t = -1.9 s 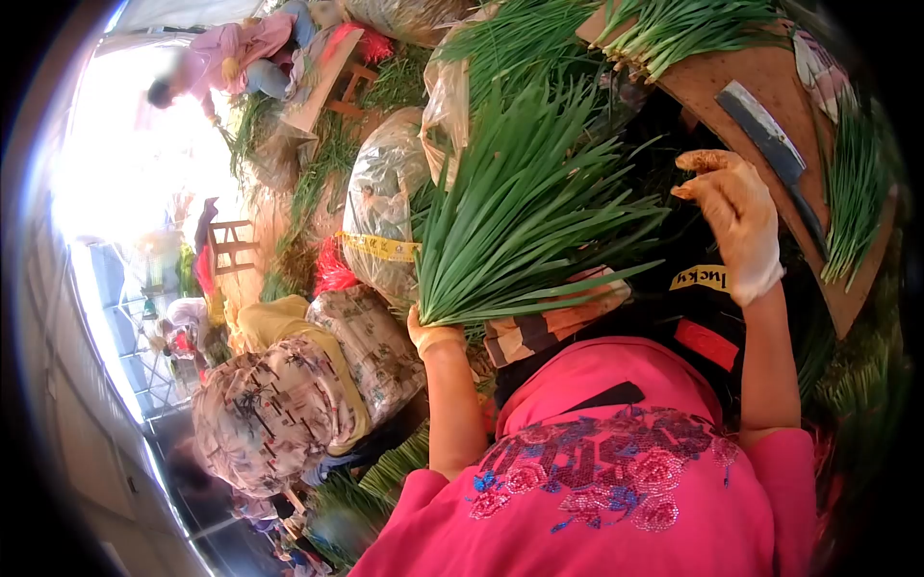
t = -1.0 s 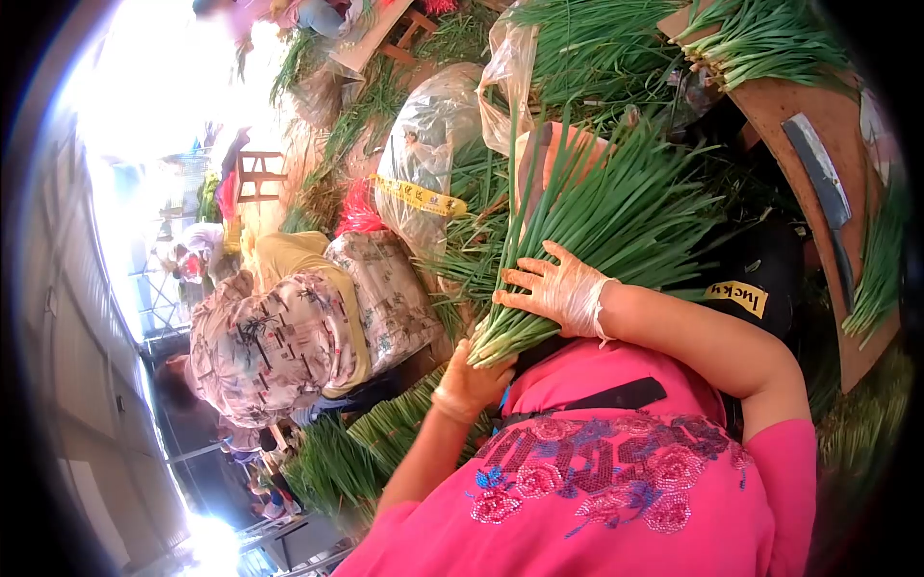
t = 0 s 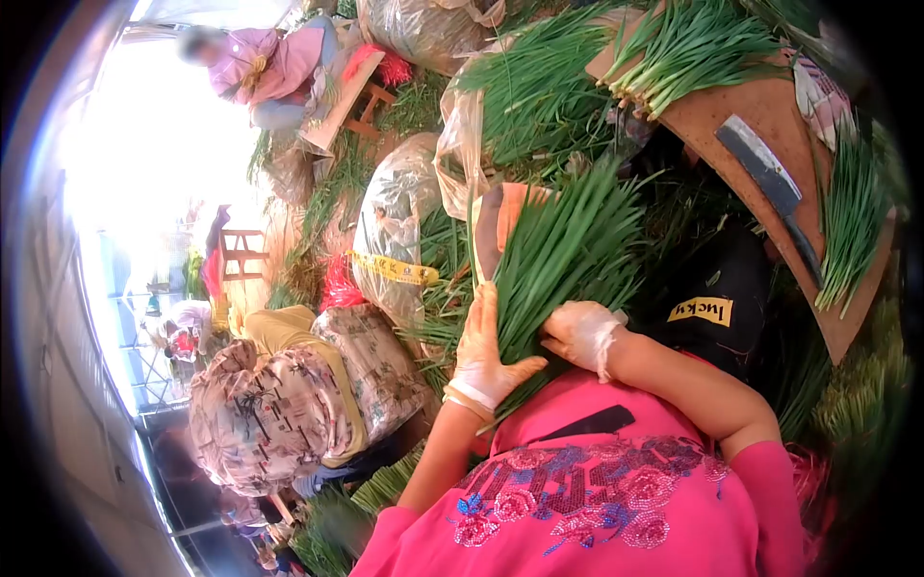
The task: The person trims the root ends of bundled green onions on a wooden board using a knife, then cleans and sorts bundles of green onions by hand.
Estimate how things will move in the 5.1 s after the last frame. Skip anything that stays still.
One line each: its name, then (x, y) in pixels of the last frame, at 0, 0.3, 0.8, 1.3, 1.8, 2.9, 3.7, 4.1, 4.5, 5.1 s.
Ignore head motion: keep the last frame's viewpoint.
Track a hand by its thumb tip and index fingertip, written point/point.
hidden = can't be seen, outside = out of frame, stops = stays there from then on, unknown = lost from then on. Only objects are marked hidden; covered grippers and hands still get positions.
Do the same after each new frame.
large bunch of green onions: (556, 274) (552, 272) (550, 274) (547, 273) (545, 273) (538, 267) (549, 275) stops
left hand: (527, 351)/(483, 283) (506, 337)/(482, 285) (502, 333)/(481, 285) (501, 333)/(509, 293) (519, 343)/(507, 286) (517, 353)/(505, 287) (521, 353)/(503, 288) (529, 363)/(508, 285) (528, 359)/(511, 286) (528, 362)/(500, 285)
right hand: (550, 346)/(557, 339) (594, 307)/(591, 303) (562, 313)/(571, 309) (547, 306)/(551, 316) (544, 340)/(546, 344) (541, 314)/(543, 306) (583, 339)/(558, 326) (642, 256)/(617, 259) (539, 390)/(544, 370) (669, 361)/(659, 351)

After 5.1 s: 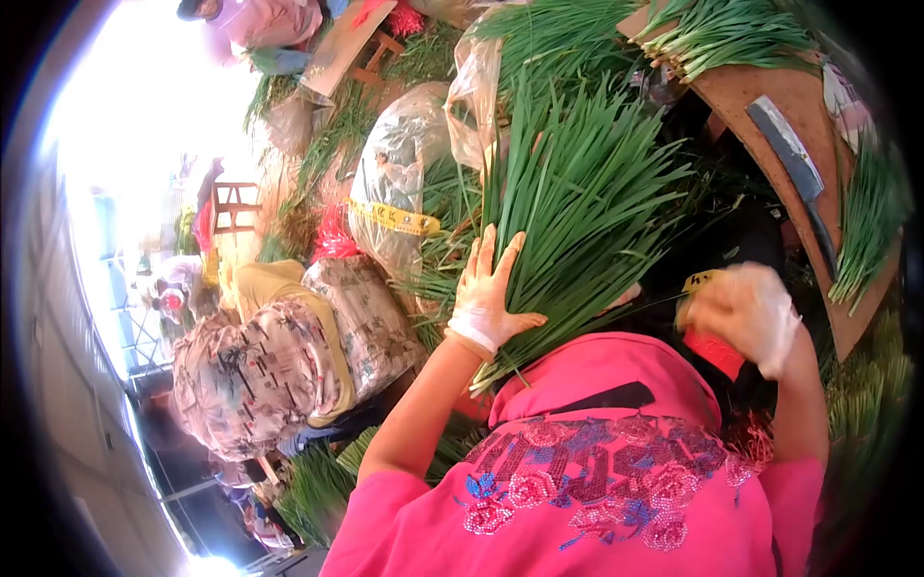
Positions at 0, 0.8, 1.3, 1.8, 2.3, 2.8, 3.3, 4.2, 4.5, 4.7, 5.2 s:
large bunch of green onions: (566, 224) (574, 219) (564, 226) (569, 231) (581, 224) (577, 224) (575, 232) (569, 232) (571, 219) (559, 231) (576, 250)
left hand: (539, 320)/(517, 232) (546, 324)/(557, 256) (540, 318)/(543, 241) (536, 313)/(531, 235) (576, 339)/(565, 246) (543, 311)/(537, 243) (539, 310)/(537, 250) (522, 295)/(509, 238) (545, 313)/(524, 240) (499, 262)/(458, 209) (564, 267)/(541, 216)
right hand: (700, 328)/(690, 316) (590, 208)/(591, 170) (559, 189)/(556, 186) (723, 200)/(721, 189) (617, 260)/(614, 255) (649, 272)/(640, 266) (588, 306)/(596, 275) (684, 310)/(690, 290) (620, 290)/(632, 271) (642, 223)/(613, 212) (618, 179)/(576, 181)

